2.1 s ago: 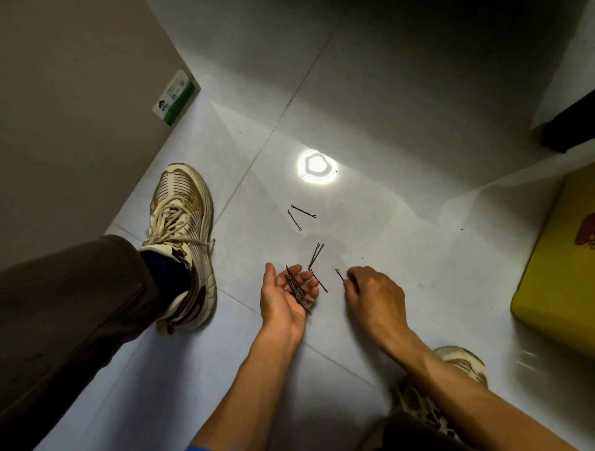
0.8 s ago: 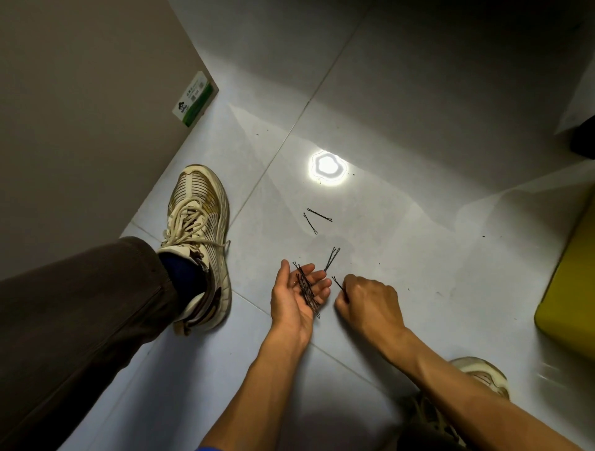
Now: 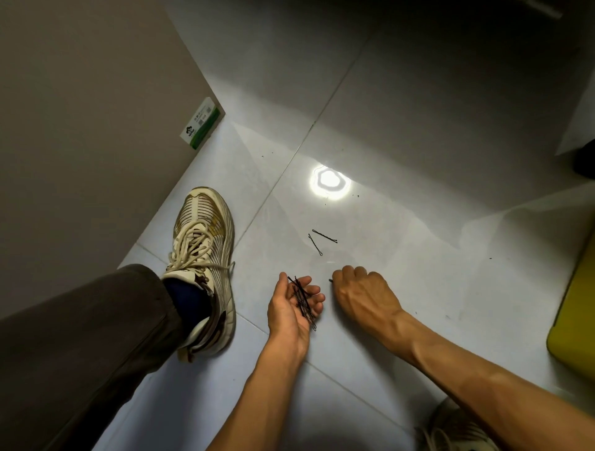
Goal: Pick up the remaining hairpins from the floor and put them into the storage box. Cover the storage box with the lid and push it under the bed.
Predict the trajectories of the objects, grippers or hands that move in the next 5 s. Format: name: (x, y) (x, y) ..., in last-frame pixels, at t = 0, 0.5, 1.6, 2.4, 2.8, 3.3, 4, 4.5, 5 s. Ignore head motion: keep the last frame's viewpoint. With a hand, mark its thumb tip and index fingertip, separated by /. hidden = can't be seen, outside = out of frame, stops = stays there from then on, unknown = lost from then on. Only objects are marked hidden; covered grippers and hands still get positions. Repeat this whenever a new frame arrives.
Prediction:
bunch of black hairpins: (303, 301) (283, 282) (487, 280) hidden hidden hidden hidden hidden hidden
pair of black hairpins: (332, 280) (313, 240) outside hidden hidden hidden hidden hidden hidden
black hairpin: (315, 245) (322, 231) hidden hidden hidden hidden hidden hidden hidden
black hairpin: (324, 236) (324, 236) (324, 236) (324, 236) (390, 225) (454, 232) hidden hidden hidden
yellow storage box: (575, 316) (575, 316) (575, 316) (575, 316) (575, 316) (575, 316) outside outside (523, 239)
left hand: (288, 273)/(314, 282) (269, 255)/(294, 264) (494, 247)/(529, 257) (542, 230)/(532, 228) (364, 214)/(370, 219) (407, 203)/(413, 203) outside outside (592, 368)/(594, 331)
right hand: (351, 292)/(352, 291) (325, 240)/(330, 240) outside outside (417, 235)/(409, 236) (457, 252)/(467, 265) outside outside unknown

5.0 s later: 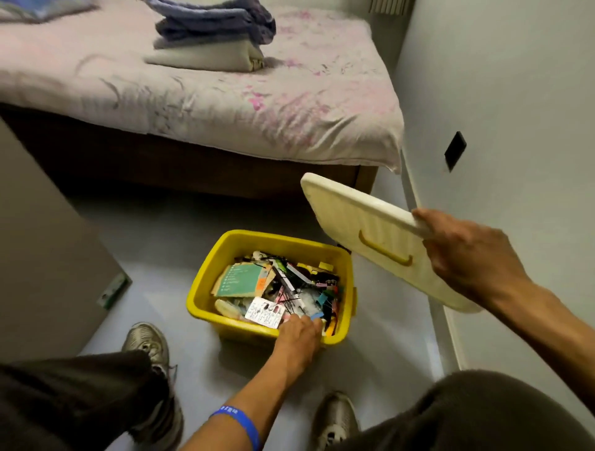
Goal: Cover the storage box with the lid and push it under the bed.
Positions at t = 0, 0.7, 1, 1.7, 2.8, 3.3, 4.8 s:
yellow storage box: (273, 290) (261, 300) (253, 306) (253, 306) (257, 300) (258, 292) (271, 223)
white box lid with yellow handle: (386, 244) (271, 280) (270, 289) (268, 290) (260, 286) (261, 280) (275, 214)
left hand: (311, 331)/(311, 317) (177, 299)/(170, 276) (181, 293)/(178, 276) (181, 279)/(180, 272) (233, 305)/(230, 288) (211, 321)/(176, 295) (255, 244)/(247, 208)
right hand: (427, 241)/(417, 212) (295, 227)/(292, 217) (256, 279)/(259, 259) (250, 285)/(257, 262) (321, 311)/(330, 294) (302, 345)/(308, 316) (285, 245)/(297, 217)

